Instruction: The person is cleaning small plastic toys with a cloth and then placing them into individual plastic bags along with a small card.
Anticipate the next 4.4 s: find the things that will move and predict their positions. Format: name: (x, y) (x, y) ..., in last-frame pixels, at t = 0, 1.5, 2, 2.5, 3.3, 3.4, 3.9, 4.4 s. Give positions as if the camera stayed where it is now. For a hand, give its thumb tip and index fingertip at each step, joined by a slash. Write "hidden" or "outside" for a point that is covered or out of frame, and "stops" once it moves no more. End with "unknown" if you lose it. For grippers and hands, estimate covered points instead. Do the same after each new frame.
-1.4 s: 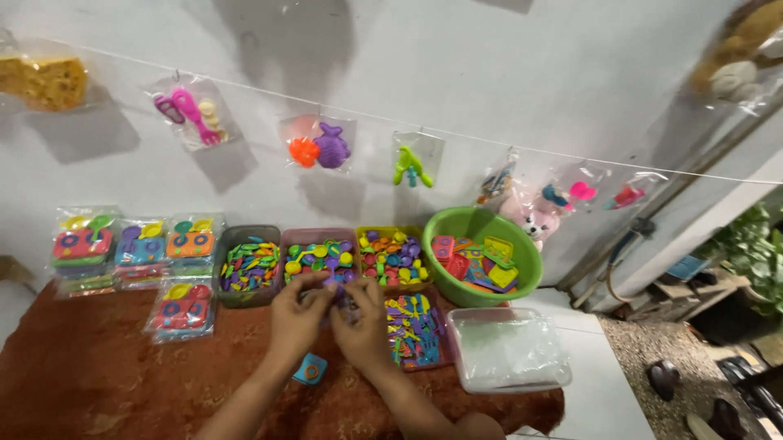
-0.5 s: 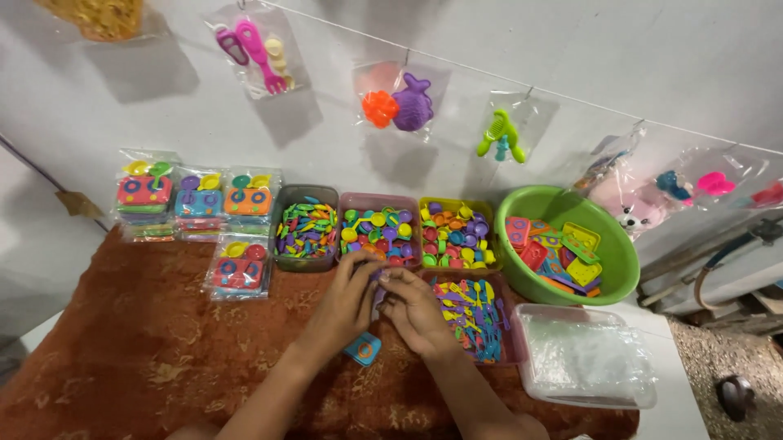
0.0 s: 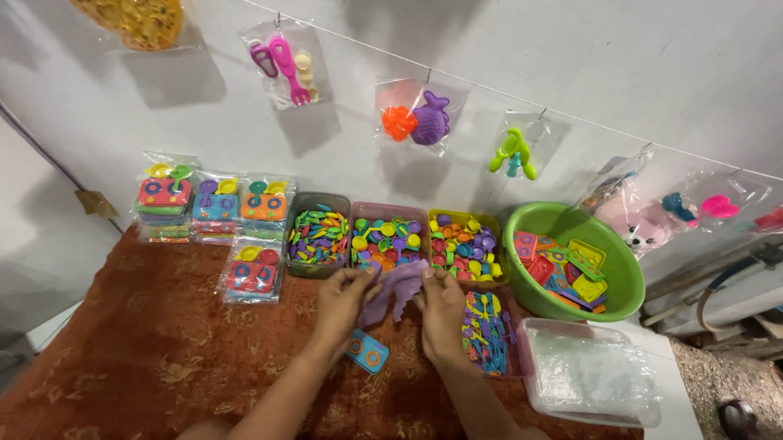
purple and white cleaning cloth: (394, 291) (374, 282) (395, 277) (395, 285) (432, 296) (434, 299) (406, 321) (353, 288)
small purple toy pan: hidden (388, 293) (387, 286) (382, 272) (337, 321) (345, 327) (349, 316) hidden
left hand: (373, 268)/(371, 274) (393, 302)/(394, 278) (396, 295)/(393, 277) (379, 275)/(380, 261) (333, 329)/(333, 324) (340, 330)/(340, 324) (386, 296)/(387, 273) (378, 289)/(377, 270)
right hand: (424, 269)/(422, 270) (398, 283)/(402, 288) (398, 280)/(398, 285) (412, 275)/(411, 278) (461, 268)/(452, 269) (465, 263)/(457, 266) (428, 272)/(417, 274) (448, 261)/(458, 244)

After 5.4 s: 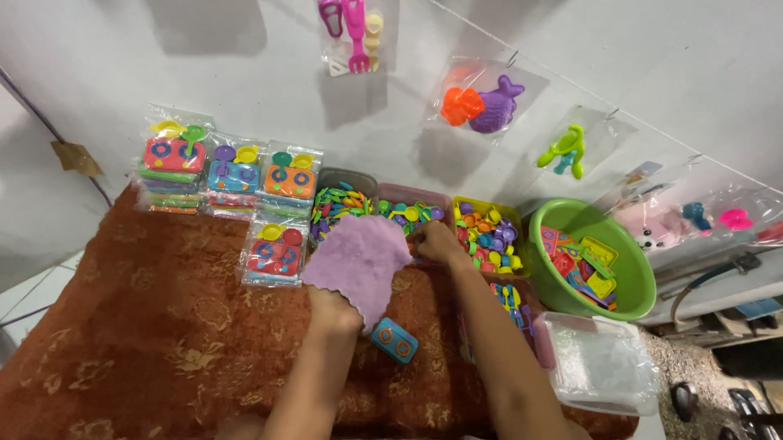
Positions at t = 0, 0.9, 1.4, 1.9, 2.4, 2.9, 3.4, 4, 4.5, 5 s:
purple and white cleaning cloth: (358, 263) (367, 268) (411, 330) (427, 325) (424, 290) (442, 284) (442, 294) (434, 295) (428, 293) (418, 283)
small orange toy pan: (415, 238) (436, 235) (438, 310) (449, 311) (435, 265) hidden hidden hidden hidden hidden
left hand: (308, 332)/(316, 317) (395, 285)/(404, 278) (422, 297)/(431, 289) (441, 301)/(448, 290) (435, 271)/(432, 264) (438, 291)/(440, 273) (442, 293)/(447, 280) (434, 290)/(436, 282) (417, 275)/(419, 275) (411, 275)/(405, 264)
right hand: (414, 247)/(408, 240) (435, 228)/(438, 221) (434, 298)/(439, 290) (447, 296)/(452, 296) (422, 318)/(420, 291) (439, 288)/(447, 270) (455, 295)/(456, 305) (438, 303)/(445, 297) (459, 280)/(446, 281) (431, 287)/(457, 274)

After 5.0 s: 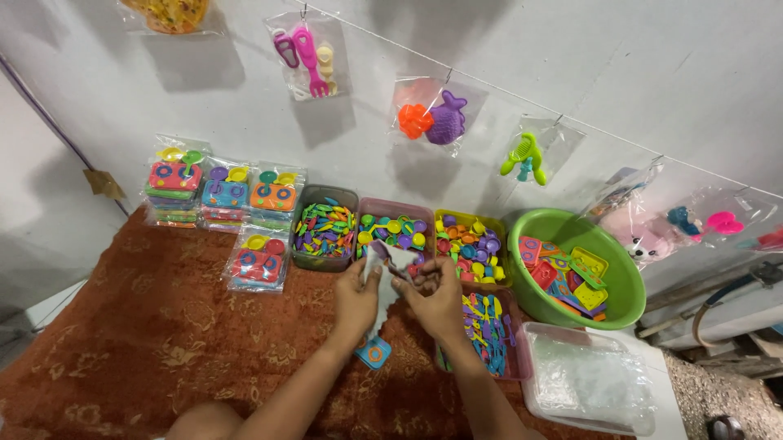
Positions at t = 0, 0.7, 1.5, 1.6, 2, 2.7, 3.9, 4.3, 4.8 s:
purple and white cleaning cloth: (387, 277) (396, 272) (397, 285) (397, 285) (399, 263) (390, 278) (395, 291) (395, 301) (398, 299)
left hand: (379, 269)/(376, 260) (384, 269)/(382, 257) (393, 282)/(392, 270) (390, 278)/(387, 269) (390, 275)/(389, 267) (383, 273)/(386, 263) (389, 281)/(399, 268) (392, 290)/(397, 275) (399, 288)/(401, 272)
right hand: (398, 280)/(425, 270) (428, 262)/(424, 264) (405, 291)/(400, 277) (404, 290)/(403, 274) (401, 274)/(424, 265) (399, 293)/(405, 250) (413, 282)/(398, 270) (408, 292)/(406, 280) (409, 290)/(403, 272)

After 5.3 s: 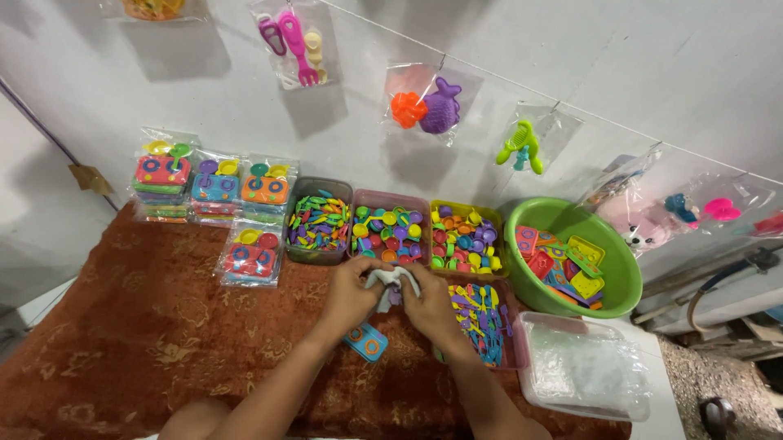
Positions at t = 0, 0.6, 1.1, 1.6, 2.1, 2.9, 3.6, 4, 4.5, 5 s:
purple and white cleaning cloth: (390, 286) (387, 286) (389, 283) (383, 301) (390, 301) (393, 299) (394, 293) (396, 292) stops
left hand: (384, 282)/(392, 266) (379, 287)/(389, 273) (382, 286)/(392, 268) (383, 283)/(390, 276) (382, 287)/(395, 286) (392, 284)/(390, 282) (392, 277)/(385, 276) (397, 278)/(400, 278) (395, 280)/(401, 276) (408, 287)/(392, 299)
right hand: (400, 279)/(392, 274) (389, 296)/(385, 280) (397, 286)/(384, 268) (401, 281)/(392, 276) (400, 281)/(391, 277) (408, 274)/(394, 265) (413, 267)/(398, 267) (409, 274)/(402, 265) (409, 279)/(401, 269) (411, 271)/(404, 273)

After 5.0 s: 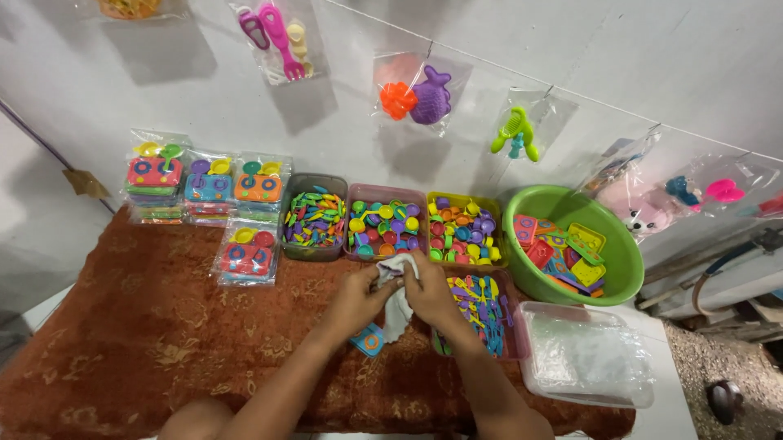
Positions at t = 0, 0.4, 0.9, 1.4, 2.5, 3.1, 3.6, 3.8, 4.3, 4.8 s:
purple and white cleaning cloth: (398, 292) (402, 290) (395, 290) (384, 306) (392, 297) (391, 283) (390, 283) (385, 291) (318, 223) (243, 225)
small orange toy pan: hidden hidden hidden hidden hidden hidden (402, 265) (411, 262) (399, 295) (377, 315)
left hand: (403, 283)/(388, 296) (400, 280)/(391, 293) (384, 283)/(391, 285) (387, 276)/(381, 285) (384, 271)/(386, 278) (377, 268)/(373, 278) (379, 275)/(380, 290) (385, 281)/(388, 284) (297, 232)/(299, 216) (216, 244)/(222, 216)
right hand: (408, 267)/(401, 268) (408, 266)/(400, 263) (408, 271)/(394, 265) (404, 281)/(398, 285) (409, 279)/(396, 283) (437, 249)/(431, 245) (409, 258)/(412, 254) (420, 254)/(422, 252) (404, 286)/(403, 282) (378, 298)/(381, 293)

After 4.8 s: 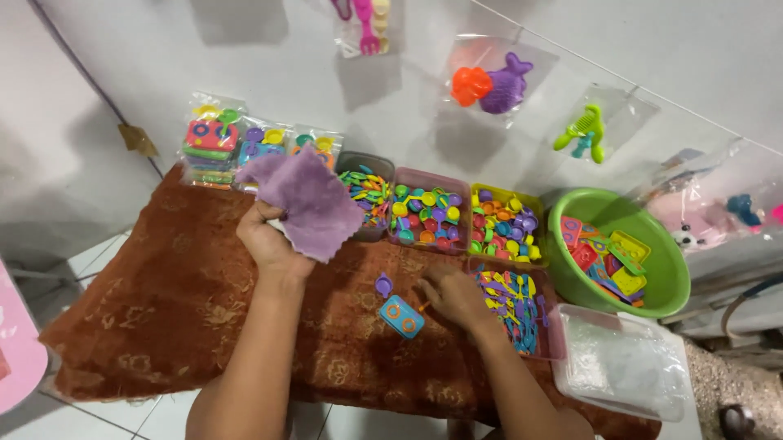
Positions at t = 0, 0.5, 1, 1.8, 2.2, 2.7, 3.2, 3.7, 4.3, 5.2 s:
purple and white cleaning cloth: (306, 199) (246, 182) (266, 191) (400, 263) (424, 270) (412, 274) (414, 279) (417, 279) stops
small green toy utensils: hidden hidden hidden (392, 255) (431, 271) (430, 267) (430, 263) (432, 264) (440, 258) (437, 259)
left hand: (280, 215)/(286, 188) (250, 198)/(246, 180) (264, 206)/(255, 191) (385, 241)/(384, 250) (414, 251)/(417, 257) (399, 250)/(414, 253) (401, 254)/(418, 259) (406, 254)/(419, 259) (410, 250)/(422, 257) (408, 252)/(424, 254)
right hand: (421, 285)/(423, 280) (392, 240)/(391, 235) (386, 212)/(383, 211) (408, 274)/(396, 262) (444, 279)/(433, 268) (431, 271)/(421, 271) (438, 269)/(432, 265) (438, 271)/(432, 270) (442, 266)/(438, 259) (448, 267)/(440, 259)

